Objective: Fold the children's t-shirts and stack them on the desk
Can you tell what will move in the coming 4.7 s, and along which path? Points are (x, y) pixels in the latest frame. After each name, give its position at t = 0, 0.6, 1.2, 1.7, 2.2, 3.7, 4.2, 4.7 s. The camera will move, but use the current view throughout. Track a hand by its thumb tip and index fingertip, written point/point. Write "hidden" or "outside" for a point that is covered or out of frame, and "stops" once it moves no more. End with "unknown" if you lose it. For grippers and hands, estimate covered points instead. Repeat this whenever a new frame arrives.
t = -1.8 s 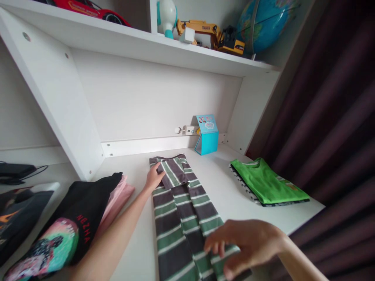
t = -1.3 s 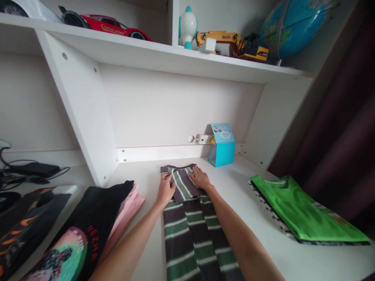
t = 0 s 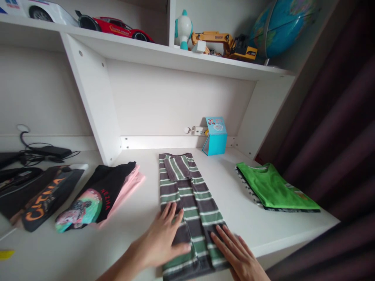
green and grey striped t-shirt: (189, 209) (188, 184) (180, 179) (183, 164) (190, 185) (285, 175) (278, 184) (274, 189)
black t-shirt with cartoon print: (97, 197) (97, 197) (97, 197) (97, 197) (97, 197) (97, 197) (97, 197) (88, 196)
left hand: (185, 248)/(184, 214) (169, 189)/(174, 186) (163, 166)/(161, 165) (168, 152)/(169, 148) (171, 175)/(174, 171) (244, 178)/(242, 160) (228, 190)/(223, 176) (130, 168)/(126, 169)
right hand: (232, 262)/(212, 237) (216, 178)/(215, 176) (192, 160)/(194, 159) (201, 149)/(203, 149) (205, 189)/(197, 184) (290, 180)/(282, 172) unknown

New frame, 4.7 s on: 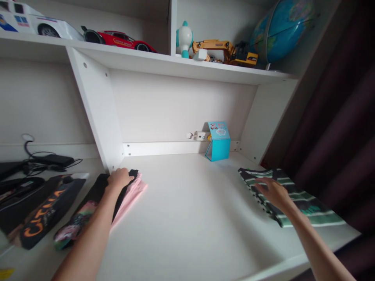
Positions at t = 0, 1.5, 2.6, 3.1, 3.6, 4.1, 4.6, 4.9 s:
black t-shirt with cartoon print: (91, 207) (136, 184) (237, 196) (238, 206) hidden (196, 215) (191, 215) (182, 214)
pink t-shirt with lettering: (130, 197) (130, 197) (130, 197) (130, 197) (130, 197) (130, 197) (102, 199) (95, 203)
right hand: (257, 183)/(255, 181) (191, 140)/(186, 138) (277, 111)/(261, 101) (300, 109)/(282, 97) (322, 90)/(319, 69) (190, 198)/(192, 183) (177, 199)/(181, 184) (164, 204)/(169, 187)

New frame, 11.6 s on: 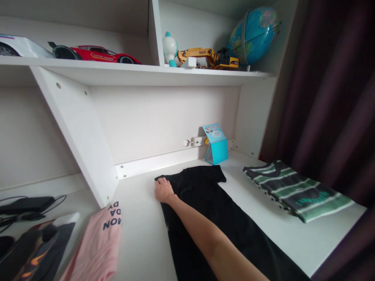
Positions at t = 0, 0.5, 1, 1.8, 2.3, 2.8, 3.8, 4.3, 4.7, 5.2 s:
black t-shirt with cartoon print: (211, 219) (205, 218) (206, 223) (211, 226) (210, 227) (201, 240) (197, 236) (196, 230) (193, 223) (190, 224)
right hand: (154, 190)/(155, 184) (162, 179)/(164, 173) (185, 180)/(187, 176) (216, 173)/(218, 170) (214, 169)/(217, 168) (166, 201)/(159, 195) (250, 276)/(232, 261) (226, 276)/(213, 240) (225, 276)/(216, 239) unknown

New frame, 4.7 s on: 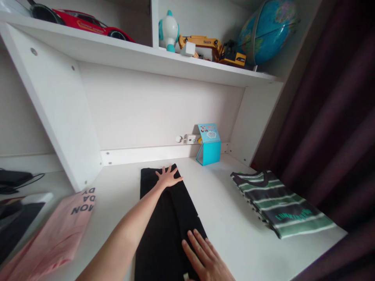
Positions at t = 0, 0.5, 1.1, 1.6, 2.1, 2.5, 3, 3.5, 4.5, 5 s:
black t-shirt with cartoon print: (167, 221) (167, 220) (168, 251) outside outside (170, 222) (173, 218) (171, 219) (181, 228) (171, 251)
left hand: (183, 177)/(178, 168) (183, 175)/(177, 165) (170, 183)/(159, 175) outside unknown

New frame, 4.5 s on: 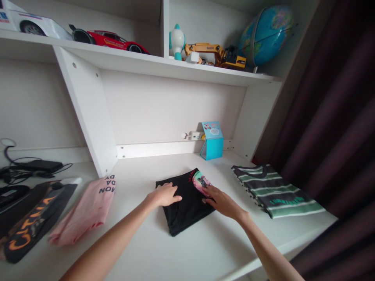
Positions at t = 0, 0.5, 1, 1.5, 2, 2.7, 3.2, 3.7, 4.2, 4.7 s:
black t-shirt with cartoon print: (186, 201) (179, 215) (188, 207) (205, 211) (217, 213) (275, 188) (267, 190) (271, 190) stops
pink t-shirt with lettering: (87, 209) (87, 209) (87, 209) (87, 209) (87, 209) (87, 209) (87, 209) (149, 204) (213, 199) (216, 200)
left hand: (180, 196)/(178, 188) (177, 187)/(175, 178) (181, 176)/(181, 168) (181, 193)/(179, 181) (195, 201)/(194, 189) (259, 192)/(249, 175) (150, 175)/(150, 176) unknown
right hand: (207, 198)/(202, 188) (190, 231)/(186, 207) (193, 232)/(197, 208) (226, 209)/(226, 202) (236, 203)/(231, 197) (288, 178)/(286, 171) (272, 187)/(265, 184) (226, 177)/(223, 172) (200, 190)/(197, 185) (208, 190)/(212, 192)

